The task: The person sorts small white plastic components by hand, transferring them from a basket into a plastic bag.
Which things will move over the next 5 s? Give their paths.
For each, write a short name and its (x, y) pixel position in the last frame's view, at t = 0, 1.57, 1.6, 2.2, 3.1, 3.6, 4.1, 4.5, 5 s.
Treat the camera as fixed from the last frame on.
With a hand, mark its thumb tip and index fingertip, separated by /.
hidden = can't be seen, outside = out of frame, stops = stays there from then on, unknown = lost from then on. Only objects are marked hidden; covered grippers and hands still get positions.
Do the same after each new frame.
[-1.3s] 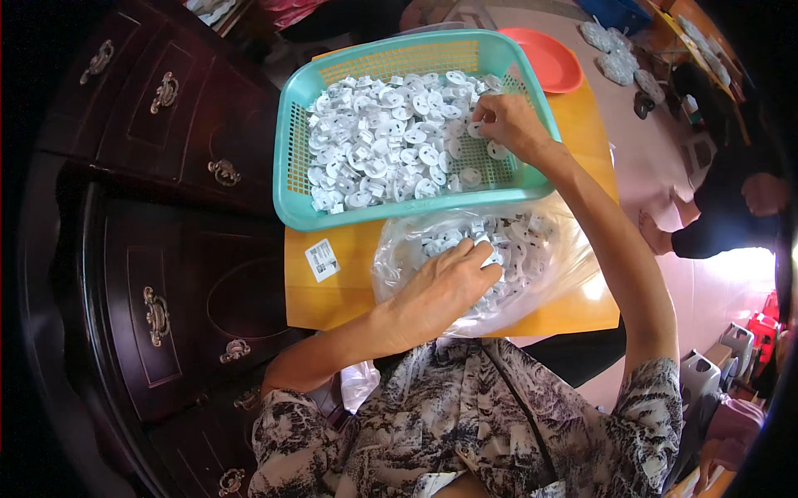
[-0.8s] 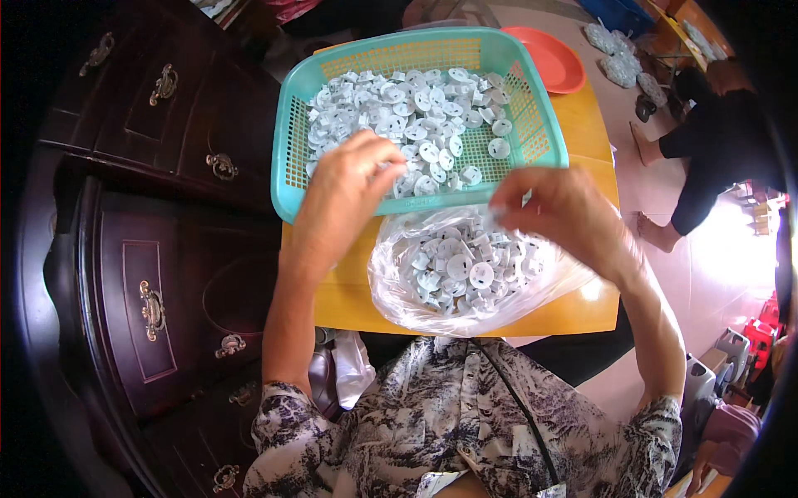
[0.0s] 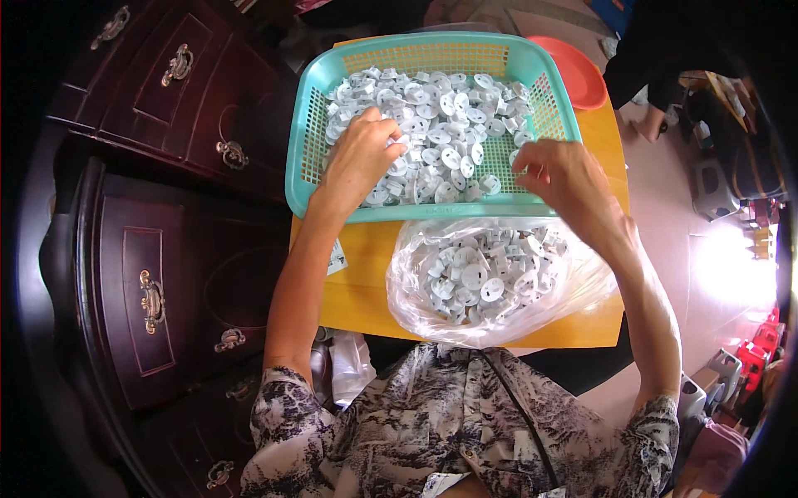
small white plastic components: hidden (485, 154) (484, 154) (484, 143) (466, 270) hidden hidden hidden hidden
small white plastic components: hidden hidden hidden hidden (423, 134) (535, 268) (538, 264) hidden hidden
small white plastic components: hidden hidden hidden hidden hidden hidden hidden (484, 172) (513, 147)
left hand: (402, 146)/(396, 135) (408, 140)/(408, 136) (410, 140)/(409, 136) (411, 136)/(408, 133) (413, 133)/(417, 131) (528, 300)/(530, 292) (529, 304)/(539, 290) (436, 174)/(435, 166) (406, 156)/(406, 155)
right hand: (526, 178)/(524, 168) (489, 161)/(486, 138) (488, 165)/(484, 140) (478, 156)/(486, 147) (471, 286)/(469, 266) (556, 197)/(555, 193) (482, 185)/(472, 136) (492, 180)/(483, 161) (507, 154)/(499, 143)

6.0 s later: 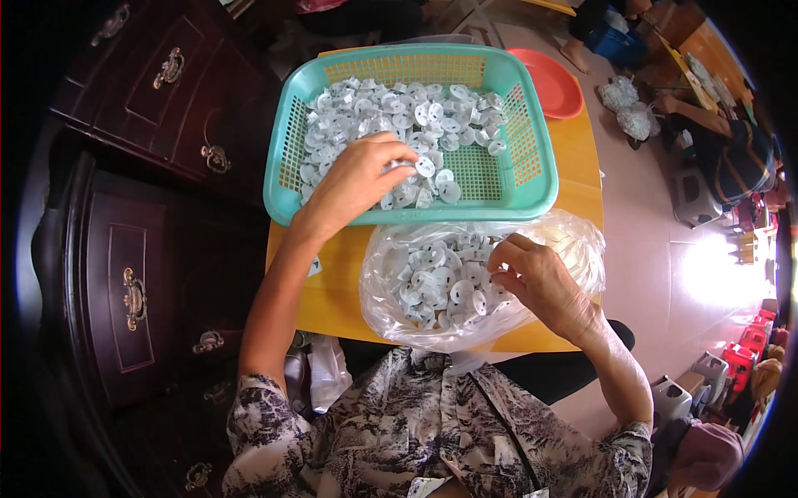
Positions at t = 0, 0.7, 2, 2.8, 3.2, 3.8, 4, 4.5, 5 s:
small white plastic components: (424, 166) (448, 186) hidden hidden hidden hidden hidden hidden hidden
small white plastic components: hidden hidden hidden (475, 192) (465, 188) (504, 271) (499, 264) hidden hidden
small white plastic components: hidden hidden hidden hidden hidden (459, 138) (472, 153) (467, 165) (485, 297)
left hand: (410, 167)/(409, 163) (441, 182)/(453, 176) (450, 171)/(448, 157) (452, 146)/(465, 139) (448, 144)/(455, 144) (450, 137)/(455, 132) (471, 159)/(472, 143) (463, 171)/(473, 157) (471, 305)/(498, 291)
right hand: (499, 279)/(499, 271) (507, 158)/(514, 154) (480, 139)/(477, 126) (514, 168)/(509, 160) (472, 193)/(462, 185) (511, 279)/(505, 270) (506, 274)/(502, 257) (534, 258)/(537, 237) (520, 161)/(519, 144)

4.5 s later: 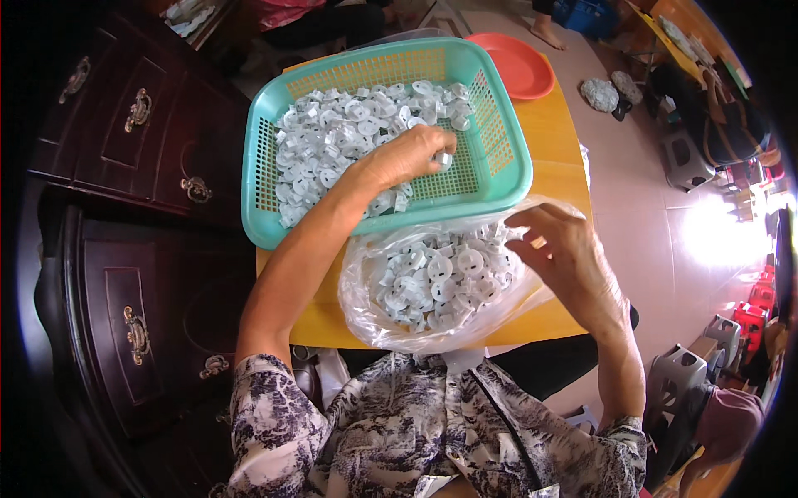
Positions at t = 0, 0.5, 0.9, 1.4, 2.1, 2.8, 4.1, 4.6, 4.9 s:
small white plastic components: (443, 159) (471, 293) (473, 267) hidden hidden hidden hidden hidden hidden
small white plastic components: hidden hidden hidden hidden (459, 103) (454, 114) (452, 191) (440, 273) hidden
left hand: (440, 166)/(448, 151) (459, 302)/(483, 285) (460, 309)/(472, 284) (409, 164)/(409, 156) (448, 122)/(459, 86) (444, 131)/(461, 103) (450, 191)/(447, 180) (416, 305)/(429, 295) (426, 280)/(433, 264)
right hand: (516, 248)/(518, 225) (492, 150)/(489, 131) (464, 120)/(462, 100) (455, 144)/(471, 136) (461, 290)/(467, 269) (497, 269)/(502, 254) (490, 150)/(492, 147) (457, 134)/(452, 119) (454, 136)/(456, 124)

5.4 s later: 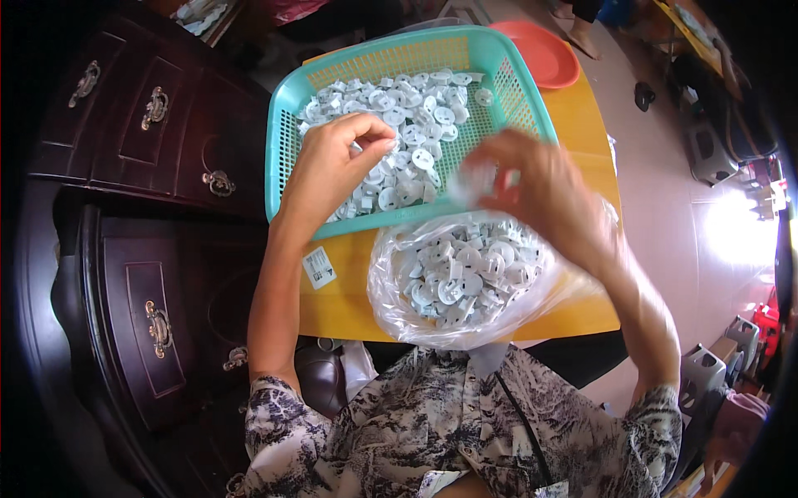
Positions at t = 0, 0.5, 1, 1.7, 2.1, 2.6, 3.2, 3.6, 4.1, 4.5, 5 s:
small white plastic components: (471, 184) (452, 274) hidden hidden hidden hidden hidden hidden hidden hidden hidden
small white plastic components: (484, 96) (484, 96) (479, 92) (476, 220) (449, 276) hidden hidden hidden hidden hidden hidden
small white plastic components: hidden hidden hidden (477, 89) (468, 98) (470, 118) (434, 287) hidden hidden hidden hidden
left hand: (390, 145)/(389, 138) (473, 110)/(482, 90) (476, 108)/(478, 89) (479, 242)/(484, 203) (426, 305)/(446, 290) (423, 307)/(452, 269) (402, 292)/(382, 236) (407, 297)/(386, 254) (395, 284)/(405, 260) (337, 268)/(359, 256) (371, 273)/(381, 258)
right hand: (475, 200)/(472, 175) (471, 293)/(457, 272) (504, 251)/(512, 240) (520, 181)/(522, 171) (468, 114)/(468, 87) (473, 126)/(472, 107) (446, 307)/(435, 281) (428, 306)/(411, 271) (566, 248)/(583, 209) (615, 231)/(604, 210) (603, 231)/(605, 214)

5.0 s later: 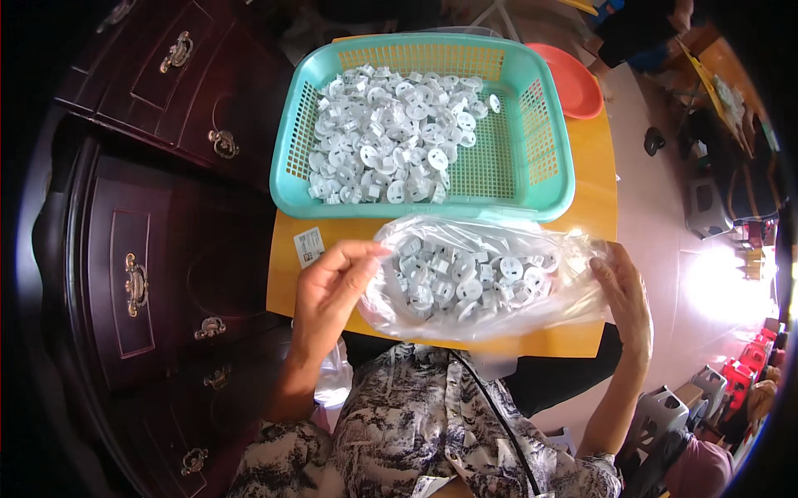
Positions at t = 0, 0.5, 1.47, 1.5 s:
left hand: (369, 264)/(380, 250) (454, 248)/(481, 230) (441, 106)/(442, 102) (438, 106)/(439, 102)
right hand: (595, 261)/(599, 245) (504, 137)/(503, 126) (488, 131)/(495, 107) (486, 139)/(494, 109)

